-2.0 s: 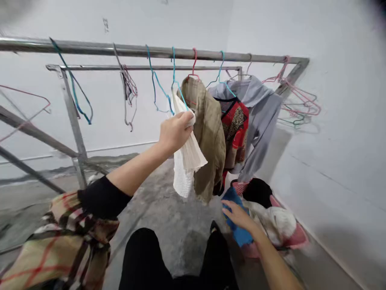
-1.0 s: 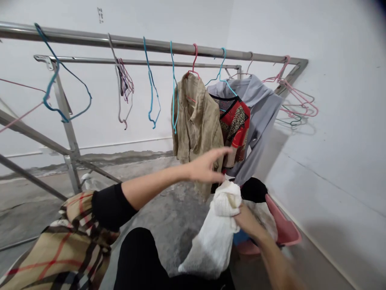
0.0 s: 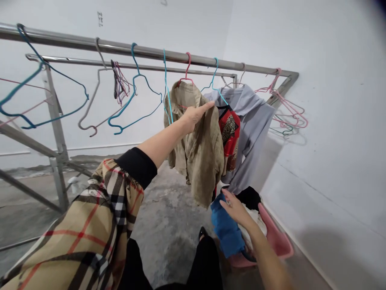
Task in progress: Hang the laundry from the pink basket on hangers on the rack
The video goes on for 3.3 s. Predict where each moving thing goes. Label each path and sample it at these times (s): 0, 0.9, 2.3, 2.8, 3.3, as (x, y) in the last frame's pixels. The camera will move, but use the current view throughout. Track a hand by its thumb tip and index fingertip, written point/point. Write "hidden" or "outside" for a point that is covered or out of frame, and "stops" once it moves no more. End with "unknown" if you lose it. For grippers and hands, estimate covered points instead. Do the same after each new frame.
khaki jacket: (199, 145) (169, 159) hidden (264, 217) (264, 217)
red patterned shirt: (229, 139) (229, 139) (229, 139) (216, 155) hidden
red hanger: (186, 80) (182, 83) (179, 92) stops
left hand: (214, 101)/(207, 107) (179, 118)/(180, 112) unknown
right hand: (221, 200)/(221, 189) (213, 221)/(210, 212) unknown

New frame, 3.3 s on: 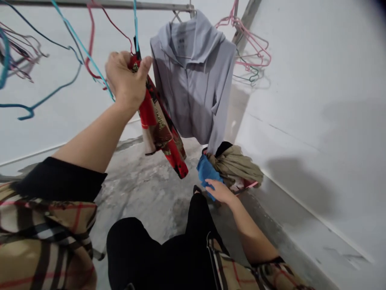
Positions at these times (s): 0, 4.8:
light gray hoodie: (193, 81) (184, 236)
pale pink hanger: (189, 10) (169, 199)
right hand: (207, 187)/(205, 180) (225, 257)/(205, 237)

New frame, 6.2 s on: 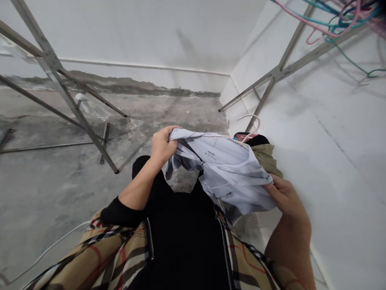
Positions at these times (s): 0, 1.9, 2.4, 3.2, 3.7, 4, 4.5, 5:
light gray hoodie: (226, 169) (205, 172) (205, 171) (217, 164) (207, 147) (207, 140) (181, 124) (166, 126)
pale pink hanger: (244, 140) (228, 138) (229, 138) (234, 144) (213, 118) (218, 88) (145, 56) (140, 55)
right hand: (261, 182)/(253, 179) (243, 148)/(238, 147) (243, 147)/(239, 145) (250, 161)/(246, 153) (256, 162)/(251, 163) (262, 155)/(251, 156) (214, 156)/(209, 149) (186, 169)/(191, 149)

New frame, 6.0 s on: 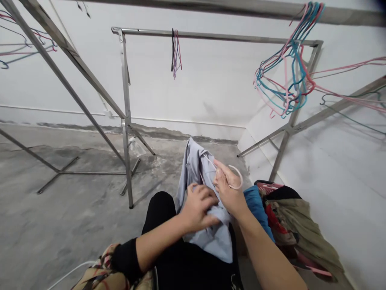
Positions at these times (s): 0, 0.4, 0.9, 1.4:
light gray hoodie: (202, 185) (209, 213) (204, 210) (209, 203)
pale pink hanger: (226, 180) (221, 199) (223, 199) (233, 193)
left hand: (223, 220)/(219, 204) (184, 171)/(182, 152) (179, 173)/(186, 162) (183, 174)/(190, 164)
right hand: (216, 169)/(209, 162) (216, 198)/(210, 186) (219, 199)/(213, 196) (227, 188)/(218, 187)

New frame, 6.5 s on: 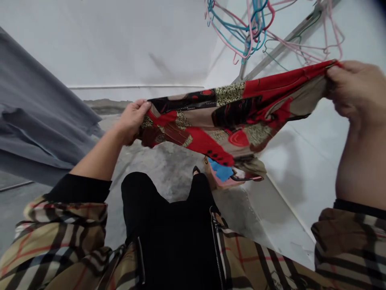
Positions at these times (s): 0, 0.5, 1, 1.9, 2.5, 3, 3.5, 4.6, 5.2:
red patterned shirt: (232, 117) (205, 107) (219, 131) (183, 99) (167, 103) (180, 148) (187, 153) (137, 163) (148, 145)
pink wire hanger: hidden hidden hidden hidden hidden hidden hidden (236, 19) (216, 122)
left hand: (150, 103)/(151, 109) (128, 83)/(128, 90) (222, 136)/(215, 104) (193, 38)/(192, 49) unknown
right hand: (329, 68)/(311, 81) (295, 71)/(284, 78) (230, 73)/(232, 76) (184, 128)/(181, 111) (183, 136)/(180, 134) (195, 119)/(192, 121) (188, 123)/(183, 126) outside/(235, 5) (221, 113)/(218, 116)

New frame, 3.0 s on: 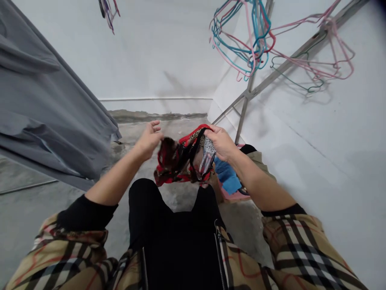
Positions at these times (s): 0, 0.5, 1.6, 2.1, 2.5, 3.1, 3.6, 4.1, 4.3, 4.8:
red patterned shirt: (186, 157) (192, 162) (146, 169) (156, 154) (165, 150) (181, 162) (172, 165) (180, 163) (180, 161) (182, 164)
pink wire hanger: hidden hidden (240, 44) (220, 135) (227, 159) (217, 146) (216, 138) (191, 131) (183, 128) (188, 144)
left hand: (167, 133)/(162, 124) (191, 138)/(189, 135) (162, 127)/(160, 135) (156, 115)/(154, 121) (167, 116)/(165, 116) (184, 131)/(186, 129) (185, 126)/(185, 124) (153, 131)/(154, 128) (147, 132)/(148, 128) (145, 141)/(150, 140)
right hand: (200, 131)/(198, 133) (194, 134)/(190, 137) (240, 25)/(239, 33) (225, 126)/(223, 129) (241, 159)/(233, 163) (227, 137)/(221, 142) (192, 182)/(192, 175) (221, 164)/(218, 162) (223, 159)/(220, 158) (227, 152)/(227, 154)

